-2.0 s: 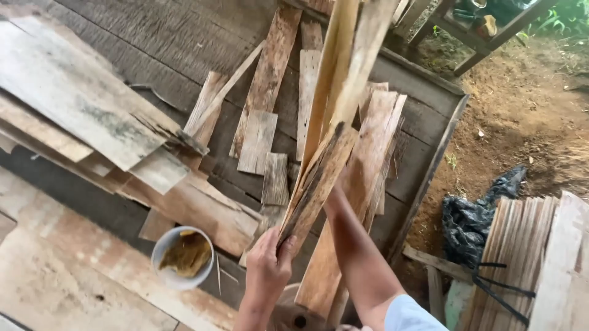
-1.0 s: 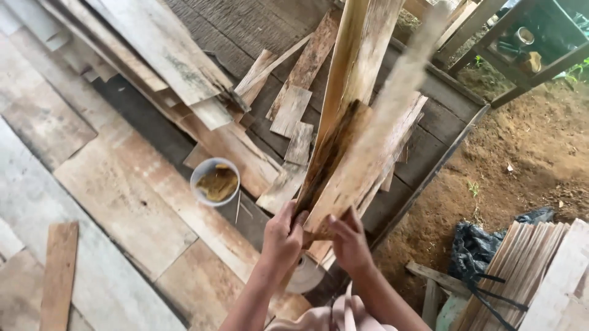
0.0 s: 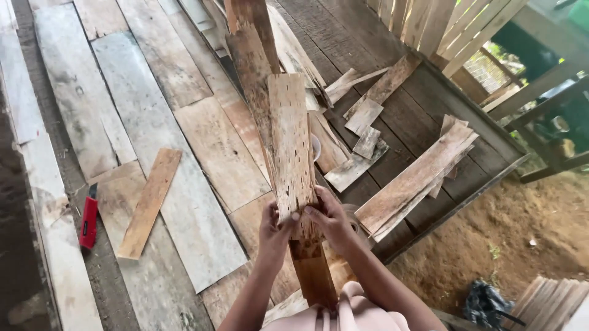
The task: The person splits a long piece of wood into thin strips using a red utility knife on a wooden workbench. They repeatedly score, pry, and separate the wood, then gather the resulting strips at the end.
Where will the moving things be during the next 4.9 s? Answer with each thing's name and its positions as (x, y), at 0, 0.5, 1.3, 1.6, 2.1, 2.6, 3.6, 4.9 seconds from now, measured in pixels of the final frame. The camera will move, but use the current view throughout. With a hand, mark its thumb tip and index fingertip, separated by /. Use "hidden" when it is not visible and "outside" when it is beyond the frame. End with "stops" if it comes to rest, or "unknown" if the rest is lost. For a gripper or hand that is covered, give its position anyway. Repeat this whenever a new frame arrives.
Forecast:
long golden-brown veneer strip: (260, 46) (167, 158) (92, 270) (19, 252) outside outside (87, 56) (104, 81)
long pale veneer strip: (241, 18) (187, 102) hidden hidden outside outside (95, 25) (122, 47)
short pale speckled veneer piece: (292, 152) (240, 229) (185, 300) (150, 284) (4, 242) (8, 142) (155, 123) (205, 113)
dark mottled veneer strip: (258, 101) (212, 178) (153, 236) (125, 220) outside outside (136, 96) (176, 102)
left hand: (303, 218)/(290, 202) (202, 318)/(198, 296) outside outside outside outside (133, 136)/(134, 136) (122, 130)/(123, 133)
right hand: (304, 210)/(306, 197) (210, 324)/(228, 284) outside outside outside outside (109, 144)/(125, 133) (150, 134)/(154, 131)

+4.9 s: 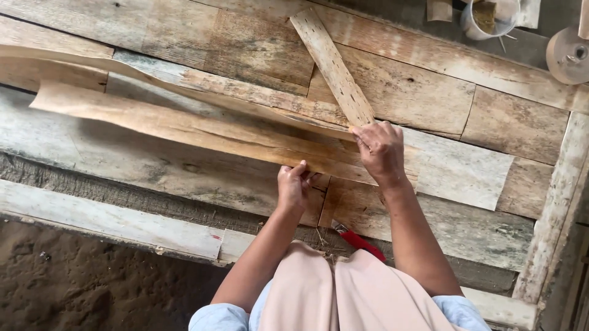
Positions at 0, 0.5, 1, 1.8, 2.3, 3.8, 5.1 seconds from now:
red utility knife: (359, 242) (359, 242) (359, 242) (359, 242) (359, 242) (350, 222) (418, 276)
long golden-brown veneer strip: (221, 136) (193, 150) (239, 191) (325, 204) (366, 212) (336, 264) (343, 244)
long pale veneer strip: (166, 81) (233, 99) stops
short pale speckled veneer piece: (333, 72) (349, 107) stops
left hand: (304, 162)/(299, 164) (307, 179)/(301, 177) (285, 180)/(285, 162) (341, 204)/(351, 188) (350, 210)/(359, 192) (289, 237)/(288, 224) (385, 251)/(384, 241)
right hand: (356, 138)/(354, 133) (334, 184)/(331, 163) (369, 196)/(367, 189) (415, 214)/(416, 195) (436, 226)/(434, 205) (350, 234)/(355, 226) (418, 275)/(418, 264)

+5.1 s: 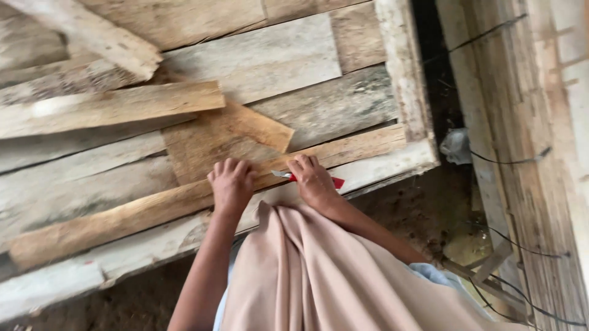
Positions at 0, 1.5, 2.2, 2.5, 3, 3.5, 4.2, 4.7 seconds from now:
red utility knife: (306, 178) (379, 149) (397, 142) (393, 144) (419, 130) (406, 153) (409, 152) (398, 145)
long golden-brown veneer strip: (210, 193) (258, 174) (255, 174) (254, 175) (254, 175) (259, 172) (261, 173) (255, 177)
left hand: (258, 175)/(251, 167) (349, 161)/(352, 138) (349, 160)/(353, 136) (348, 159)/(354, 135) (346, 160)/(352, 139) (350, 159)/(355, 137) (348, 161)/(354, 137) (347, 161)/(350, 140)
right hand: (303, 179)/(294, 168) (371, 148)/(368, 132) (390, 140)/(392, 130) (387, 143)/(389, 131) (408, 128)/(411, 125) (392, 146)/(395, 148) stops

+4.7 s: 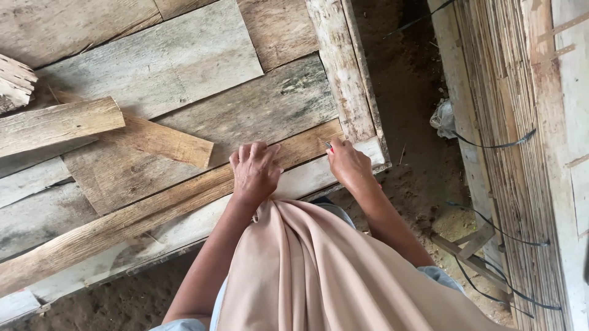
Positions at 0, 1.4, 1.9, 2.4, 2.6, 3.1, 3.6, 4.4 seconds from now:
red utility knife: (335, 151) (291, 143) (292, 143) (285, 152) (287, 151) (165, 206) (152, 212) (127, 232)
long golden-brown veneer strip: (161, 207) (127, 225) (102, 234) (100, 237) (97, 238) (110, 234) (105, 237) (76, 251)
left hand: (277, 173)/(277, 151) (146, 226)/(139, 217) (136, 231)/(131, 221) (132, 234)/(127, 224) (129, 234)/(126, 225) (137, 232)/(131, 222) (98, 249)/(88, 241) (53, 286)/(51, 283)
right hand: (329, 153)/(334, 153) (281, 158)/(290, 146) (287, 157)/(292, 148) (281, 163)/(289, 152) (283, 162)/(290, 151) (164, 210)/(154, 200) (150, 227)/(139, 207) (128, 243)/(117, 225)

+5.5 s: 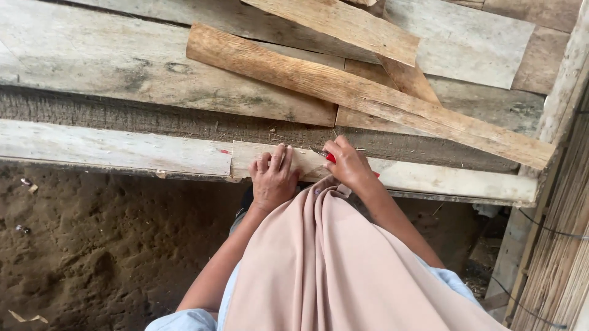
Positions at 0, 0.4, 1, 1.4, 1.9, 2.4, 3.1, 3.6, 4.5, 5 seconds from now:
red utility knife: (337, 160) (327, 146) (251, 147) (245, 147) (245, 146) (247, 146) (258, 149) (274, 150) (283, 152) (307, 155)
left hand: (298, 170)/(291, 149) (295, 164)/(288, 150) (296, 168)/(244, 152) stops
right hand: (326, 168)/(326, 155) (321, 153)/(319, 144) (251, 152)/(253, 141) (250, 150)/(253, 143) (252, 152)/(257, 144) (252, 151)/(257, 144) (267, 155)/(269, 147) (280, 154)/(282, 148) (293, 160)/(294, 153) (313, 160)/(316, 154)

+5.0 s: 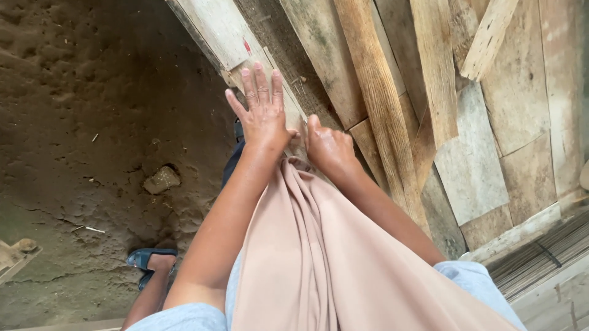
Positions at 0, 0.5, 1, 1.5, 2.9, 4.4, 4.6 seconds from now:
red utility knife: (306, 127) (315, 140) (323, 152) (330, 163) (332, 164) (342, 176) (347, 185)
left hand: (294, 137)/(277, 77) (304, 155)/(294, 99) (310, 157)/(297, 106) (315, 162)/(296, 106) (321, 165)/(303, 116) (331, 174)/(306, 122) (332, 175)/(306, 122)
right hand: (308, 136)/(314, 134) (311, 146)/(319, 141) (320, 156)/(328, 154) (334, 174)/(338, 169) (336, 173)/(339, 170) (345, 192)/(348, 186) (347, 200)/(352, 195)

